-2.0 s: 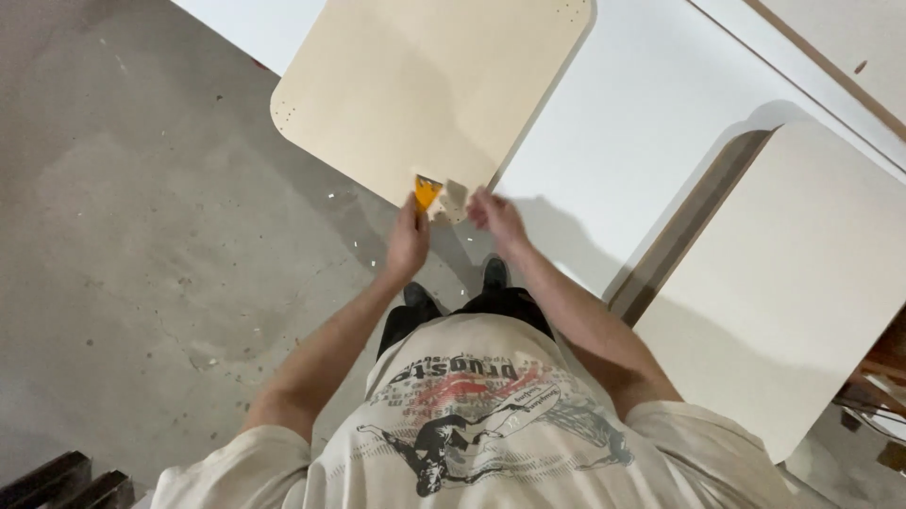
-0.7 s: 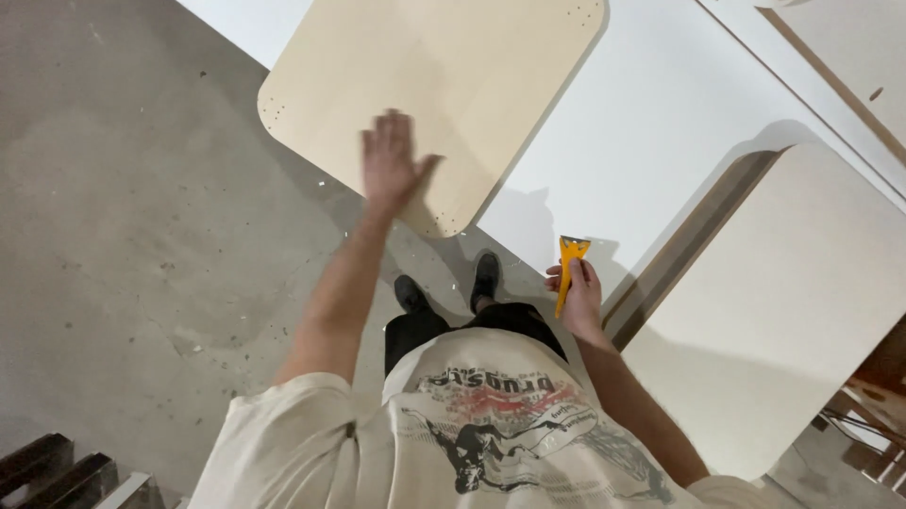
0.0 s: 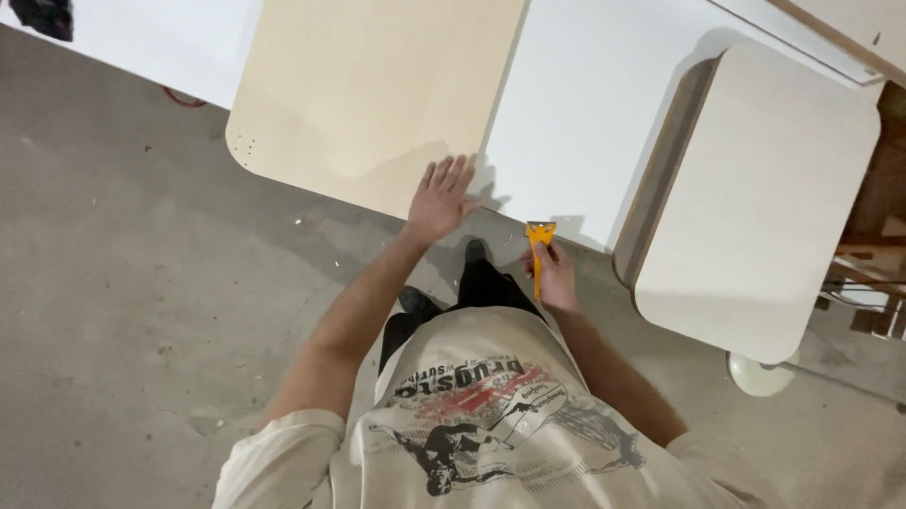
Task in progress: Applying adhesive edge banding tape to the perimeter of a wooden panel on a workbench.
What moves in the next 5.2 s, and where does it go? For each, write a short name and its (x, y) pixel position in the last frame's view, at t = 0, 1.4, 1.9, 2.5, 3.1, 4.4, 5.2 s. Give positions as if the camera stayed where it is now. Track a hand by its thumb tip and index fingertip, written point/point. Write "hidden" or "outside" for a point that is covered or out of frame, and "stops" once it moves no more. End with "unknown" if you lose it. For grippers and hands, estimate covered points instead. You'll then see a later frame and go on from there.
light wooden panel with drilled corners: (379, 78) (333, 30) (333, 30) (333, 30) (333, 30) (367, 53) (431, 81)
yellow scraper: (538, 252) (487, 254) (198, 144) (154, 4) outside stops
left hand: (482, 203)/(473, 167) (244, 150)/(210, 123) (191, 159)/(204, 162) (135, 15)/outside (337, 211)/(361, 161) (321, 171)/(330, 199) (287, 9)/(280, 45)
right hand: (537, 241)/(529, 248) (477, 243)/(474, 243) (181, 134)/(187, 133) (317, 212)/(326, 216) (350, 138)/(284, 136) outside (548, 124)/(563, 139)

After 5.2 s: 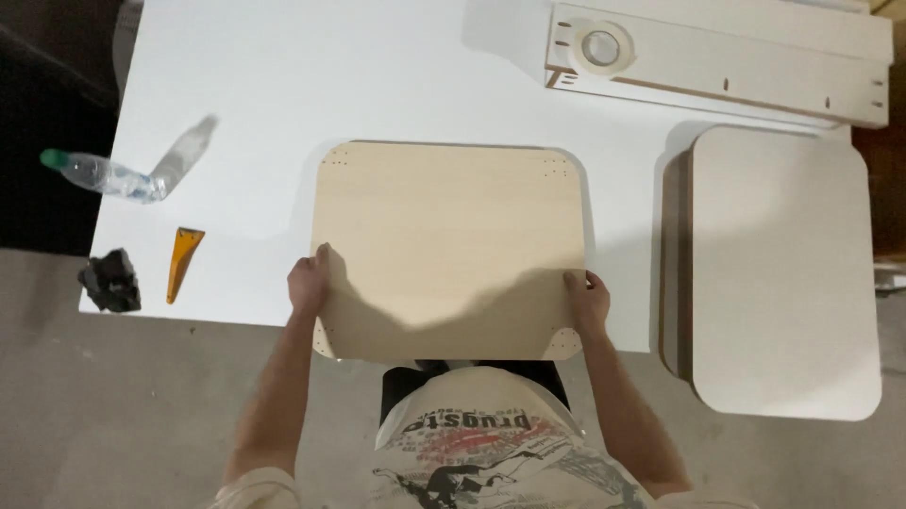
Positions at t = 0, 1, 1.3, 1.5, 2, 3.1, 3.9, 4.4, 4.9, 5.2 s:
light wooden panel with drilled corners: (449, 250) (459, 229) (458, 221) stops
roll of edge banding tape: (602, 48) (602, 48) (602, 48) (602, 41) (467, 164) (372, 171) (311, 111) (290, 139) (298, 126) (300, 120)
left hand: (321, 245)/(317, 266) (353, 224)/(327, 235) (367, 260)/(359, 265) (405, 259)/(395, 267) (458, 167)/(452, 119) (368, 156)/(371, 147) (317, 99)/(312, 95) (284, 121)/(271, 118) (292, 110)/(278, 108) (293, 104)/(280, 103)
right hand: (568, 273)/(583, 275) (569, 241)/(596, 249) (607, 115)/(605, 106) (613, 73)/(597, 58) (488, 154)/(486, 159) (413, 218)/(429, 182) (456, 112)/(456, 112) (466, 112)/(465, 113) stops

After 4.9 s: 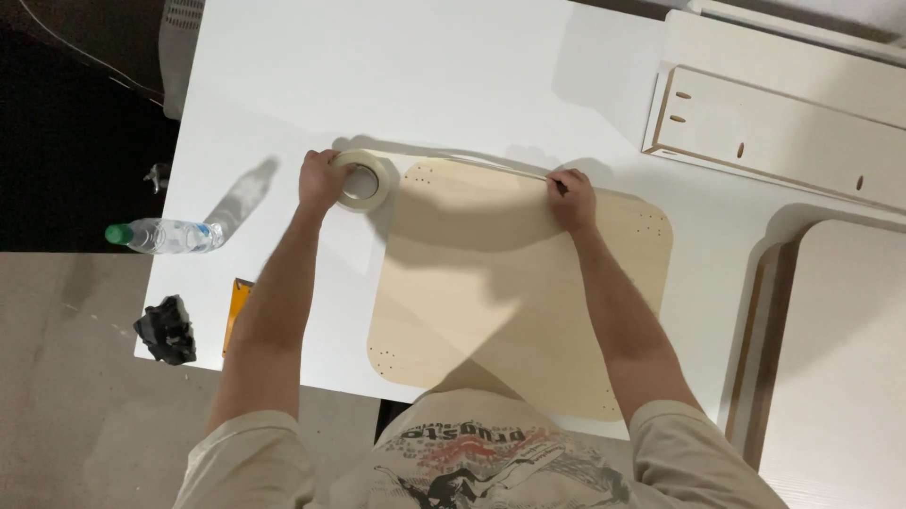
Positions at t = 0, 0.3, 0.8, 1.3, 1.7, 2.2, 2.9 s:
roll of edge banding tape: (361, 181) (363, 175) (365, 178) (366, 181) (347, 219) (320, 340) (394, 430)
left hand: (356, 164)/(340, 157) (357, 158)/(343, 152) (360, 159)/(348, 151) (366, 164)/(354, 154) (339, 208)/(327, 191) (308, 332)/(300, 310) (383, 421)/(365, 404)

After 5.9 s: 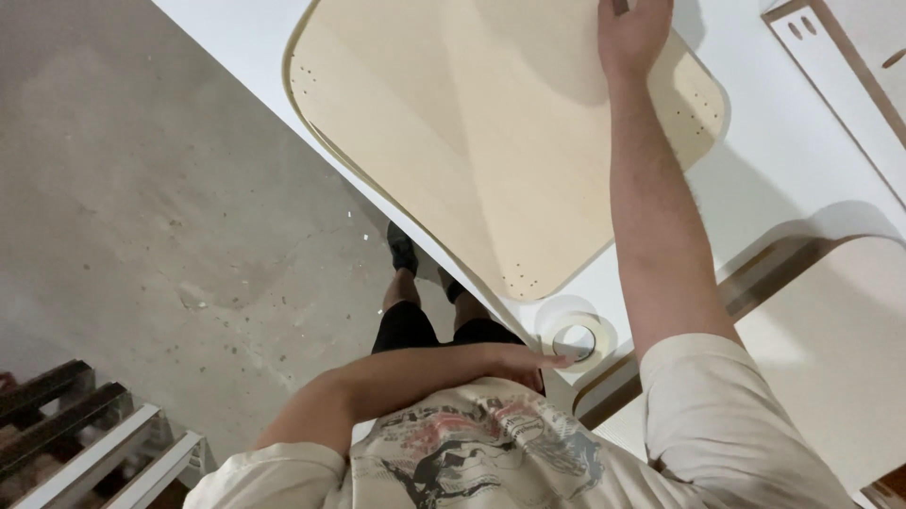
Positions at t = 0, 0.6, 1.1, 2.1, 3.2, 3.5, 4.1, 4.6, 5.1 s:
left hand: (570, 359)/(560, 364) outside outside (268, 38)/(267, 3) (262, 46)/outside (263, 41)/outside (272, 53)/(266, 3) (273, 54)/(268, 5) (284, 60)/(273, 4)

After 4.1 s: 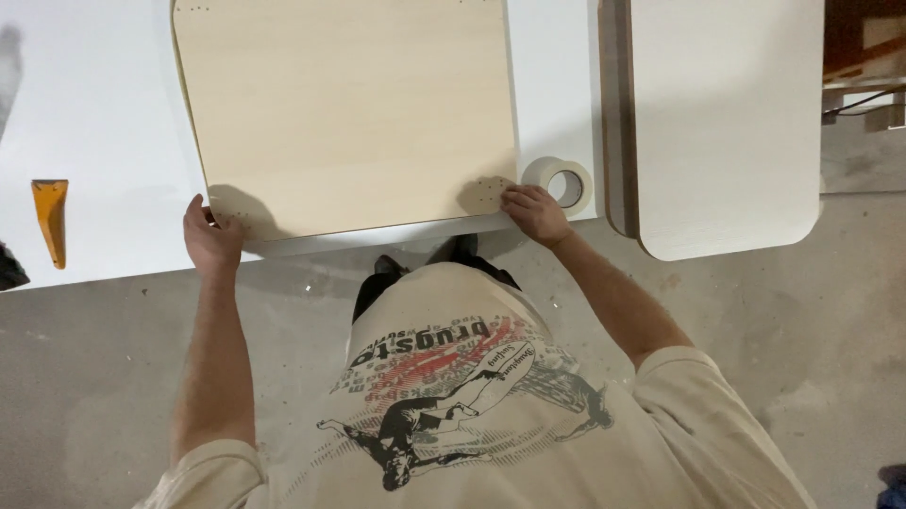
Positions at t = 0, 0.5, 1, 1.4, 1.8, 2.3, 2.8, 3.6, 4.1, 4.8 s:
roll of edge banding tape: (563, 187) (563, 187) (563, 187) (563, 187) (563, 187) (563, 187) (563, 187) (563, 187) (563, 179) (564, 51)
left hand: (226, 225)/(195, 200) (227, 225)/(197, 200) (236, 223)/(198, 198) (229, 216)/(200, 197) (229, 222)/(203, 199) (229, 216)/(211, 201) (428, 227)/(427, 216) (429, 213)/(432, 210) (431, 217)/(442, 206) (434, 217)/(444, 205)
right hand: (503, 207)/(502, 207) (500, 210)/(504, 210) (505, 213)/(508, 211) (507, 209)/(508, 207) (505, 207)/(511, 209) (505, 207)/(512, 210) (505, 207)/(511, 209) (506, 206)/(511, 207) (550, 179)/(554, 172) (577, 108)/(607, 88)

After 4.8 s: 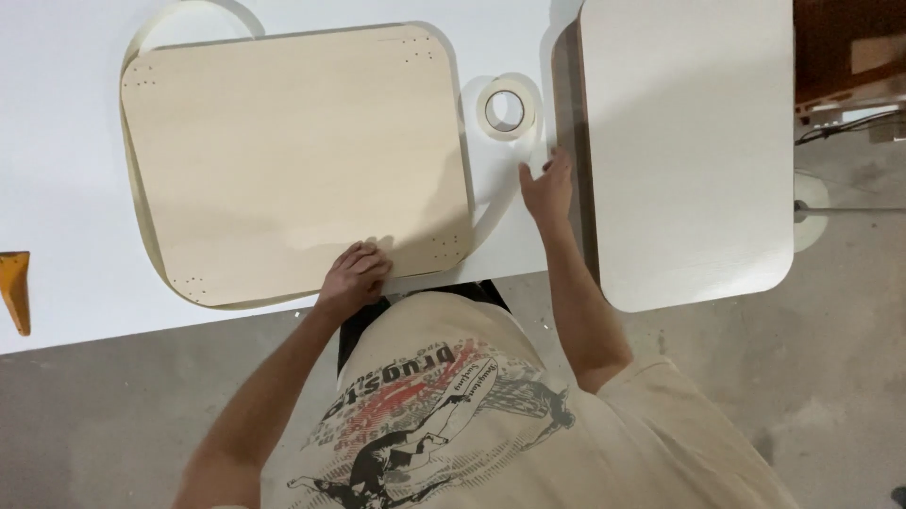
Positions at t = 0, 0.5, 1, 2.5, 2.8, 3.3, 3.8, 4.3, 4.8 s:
roll of edge banding tape: (505, 109) (491, 83) (464, 28) outside outside outside stops
right hand: (521, 165)/(551, 144) (484, 120)/(490, 107) (462, 65)/(470, 51) (364, 30)/(369, 1) (338, 19)/outside (452, 94)/(467, 79) (460, 128)/(463, 130) (450, 110)/(455, 114) (449, 87)/(454, 86)

